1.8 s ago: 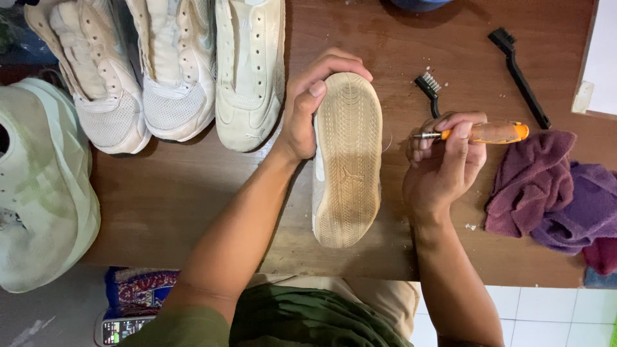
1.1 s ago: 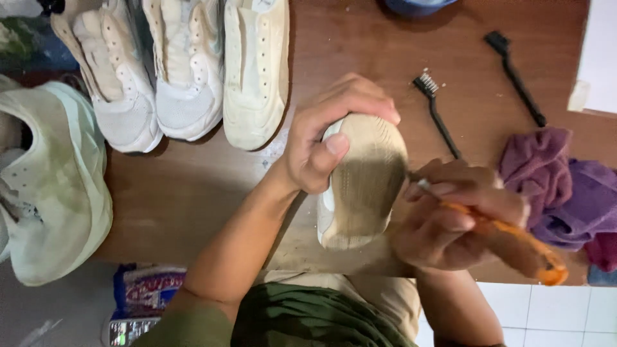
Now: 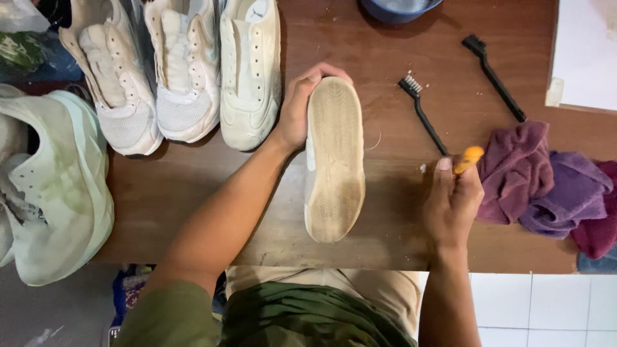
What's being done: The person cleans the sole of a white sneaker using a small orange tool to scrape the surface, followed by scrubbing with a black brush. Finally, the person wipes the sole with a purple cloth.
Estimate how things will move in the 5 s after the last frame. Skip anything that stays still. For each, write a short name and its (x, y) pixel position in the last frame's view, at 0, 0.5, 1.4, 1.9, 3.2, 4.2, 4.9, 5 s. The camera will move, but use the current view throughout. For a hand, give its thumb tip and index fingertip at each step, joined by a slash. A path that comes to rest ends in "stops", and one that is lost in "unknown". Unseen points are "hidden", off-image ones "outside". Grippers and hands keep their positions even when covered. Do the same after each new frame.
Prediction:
white sneaker with tan sole: (335, 160) (337, 159) (338, 160) (339, 161) (325, 164) (311, 182) (315, 176) (308, 180)
small orange screwdriver: (468, 160) (472, 118) (476, 89) stops
black brush with dark bristles: (494, 77) (494, 77) (494, 77) (494, 77) hidden (392, 118) (420, 91) (370, 143)
left hand: (319, 75)/(352, 82) (324, 72)/(351, 85) (324, 72)/(353, 84) (327, 75)/(359, 82) (330, 78)/(357, 92) (351, 97)/(367, 122) (350, 96)/(366, 119) (350, 96)/(366, 117)
right hand: (444, 159)/(432, 175) (480, 125)/(493, 126) (419, 120)/(442, 118) (465, 75)/(501, 77) unknown

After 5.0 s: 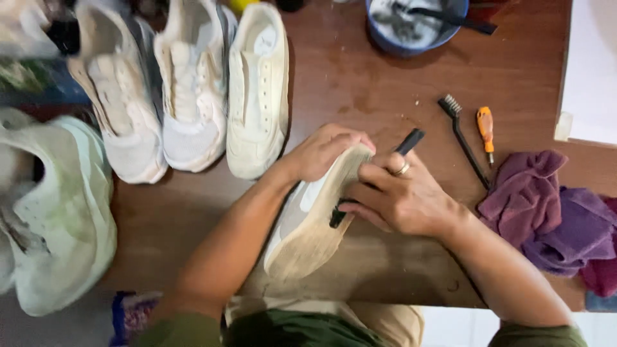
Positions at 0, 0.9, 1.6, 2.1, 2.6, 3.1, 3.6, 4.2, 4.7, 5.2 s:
black brush with dark bristles: (378, 176) (405, 147) (388, 170) (426, 133) (426, 126) (430, 120) (422, 119) (403, 142) (404, 142) (428, 120)
left hand: (360, 131)/(375, 151) (356, 130)/(369, 154) (353, 135)/(370, 151) (357, 133)/(371, 154) (358, 131)/(376, 153) (358, 142)/(376, 160) (361, 143)/(370, 165) (359, 141)/(374, 164) (357, 138)/(374, 159) (361, 144)/(377, 163)
right hand: (361, 186)/(375, 190) (365, 179)/(378, 174) (371, 177)/(359, 184) (374, 171)/(393, 162) (383, 167)/(396, 162) (388, 153)/(402, 147) (383, 152)/(397, 145) (373, 165)/(387, 160) (372, 171)/(386, 164) (380, 159)/(397, 154)

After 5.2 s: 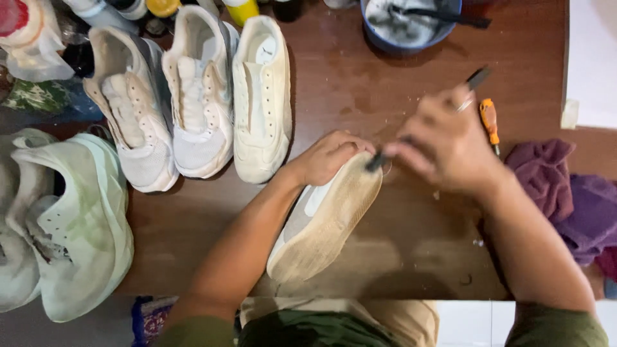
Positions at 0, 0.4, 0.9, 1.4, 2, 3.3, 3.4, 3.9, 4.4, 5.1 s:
black brush with dark bristles: (427, 120) (400, 150) (401, 151) (408, 140) (410, 136) (400, 146) (426, 125) (432, 128) (403, 152) (393, 163)
left hand: (364, 146)/(380, 164) (364, 146)/(379, 167) (366, 147)/(368, 172) (367, 148)/(374, 170) (366, 146)/(372, 171) (364, 145)/(353, 171) (367, 143)/(355, 171) (363, 145)/(377, 162) (359, 139)/(377, 160) (358, 137)/(376, 154)
right hand: (383, 160)/(399, 154) (371, 176)/(390, 167) (368, 176)/(383, 169) (371, 171)/(385, 162) (376, 161)/(393, 154) (367, 174)/(383, 164) (377, 163)/(394, 156) (383, 163)/(398, 163) (368, 190)/(373, 193) (364, 183)/(380, 185)

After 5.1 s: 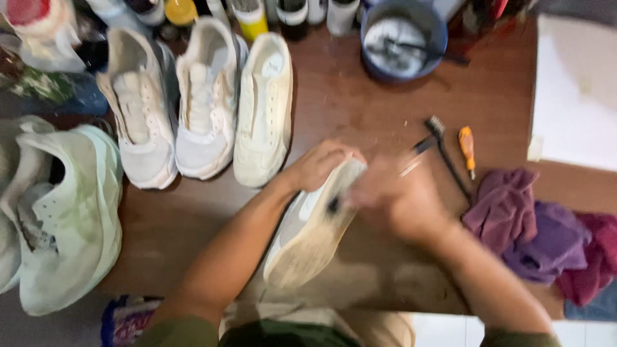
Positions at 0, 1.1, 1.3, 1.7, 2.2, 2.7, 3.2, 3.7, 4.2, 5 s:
white sneaker with tan sole: (312, 224) (316, 215) (339, 204) (342, 188) (344, 191) (335, 199) (327, 205) stops
black brush with dark bristles: (381, 174) (389, 157) (461, 111) (403, 52) (409, 54) (419, 127) (395, 167) (388, 183) (410, 165) (421, 157)
left hand: (350, 150)/(366, 167) (346, 144)/(362, 157) (351, 126)/(372, 139) (364, 106)/(379, 119) (348, 124)/(368, 114) (336, 121)/(364, 122) (345, 129)/(371, 137) stops
right hand: (355, 191)/(368, 194) (355, 181)/(370, 181) (440, 115)/(440, 117) (422, 59)/(413, 52) (441, 42)/(432, 19) (390, 130)/(406, 130) (370, 178)/(381, 175) (370, 185)/(384, 186) (381, 181)/(394, 179) (388, 171)/(401, 168)

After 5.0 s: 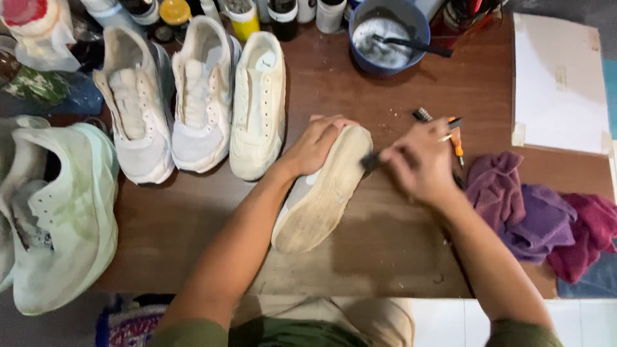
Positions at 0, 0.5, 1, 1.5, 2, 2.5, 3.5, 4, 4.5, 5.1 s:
black brush with dark bristles: (411, 143) (408, 133) (420, 128) (413, 120) (415, 110) (393, 116) (387, 146) (411, 139) (410, 147) (404, 132)
left hand: (339, 117)/(363, 125) (338, 120)/(361, 130) (338, 119)/(362, 129) (338, 117)/(362, 129) (342, 120)/(363, 133) (342, 122)/(350, 145) (349, 124)/(340, 153) stops
right hand: (380, 157)/(392, 155) (378, 146)/(390, 144) (384, 145)/(396, 147) (384, 131)/(395, 133) (385, 116)/(399, 119) (366, 131)/(381, 129) (350, 164)/(364, 166) (368, 154)/(381, 156) (367, 158)/(381, 162) (365, 144)/(377, 148)

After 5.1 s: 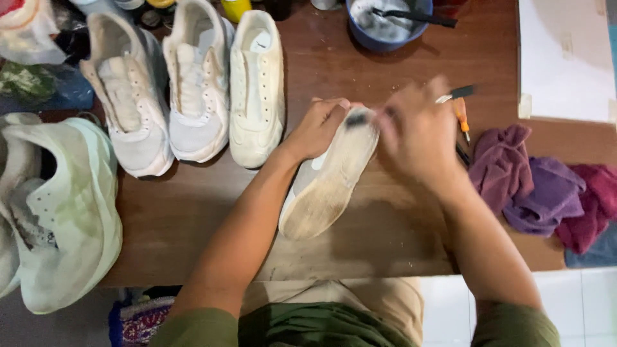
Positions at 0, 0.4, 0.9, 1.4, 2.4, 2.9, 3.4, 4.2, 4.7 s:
black brush with dark bristles: (410, 106) (408, 104) (419, 105) (409, 139) (392, 170) (406, 140) (405, 130) (423, 88) (415, 89)
right hand: (370, 122)/(382, 125) (377, 111)/(392, 113) (386, 118)/(399, 118) (380, 147)/(393, 149) (370, 172)/(384, 173) (376, 152)/(390, 150) (385, 134)/(398, 133) (386, 105)/(399, 105) (378, 110)/(396, 108)

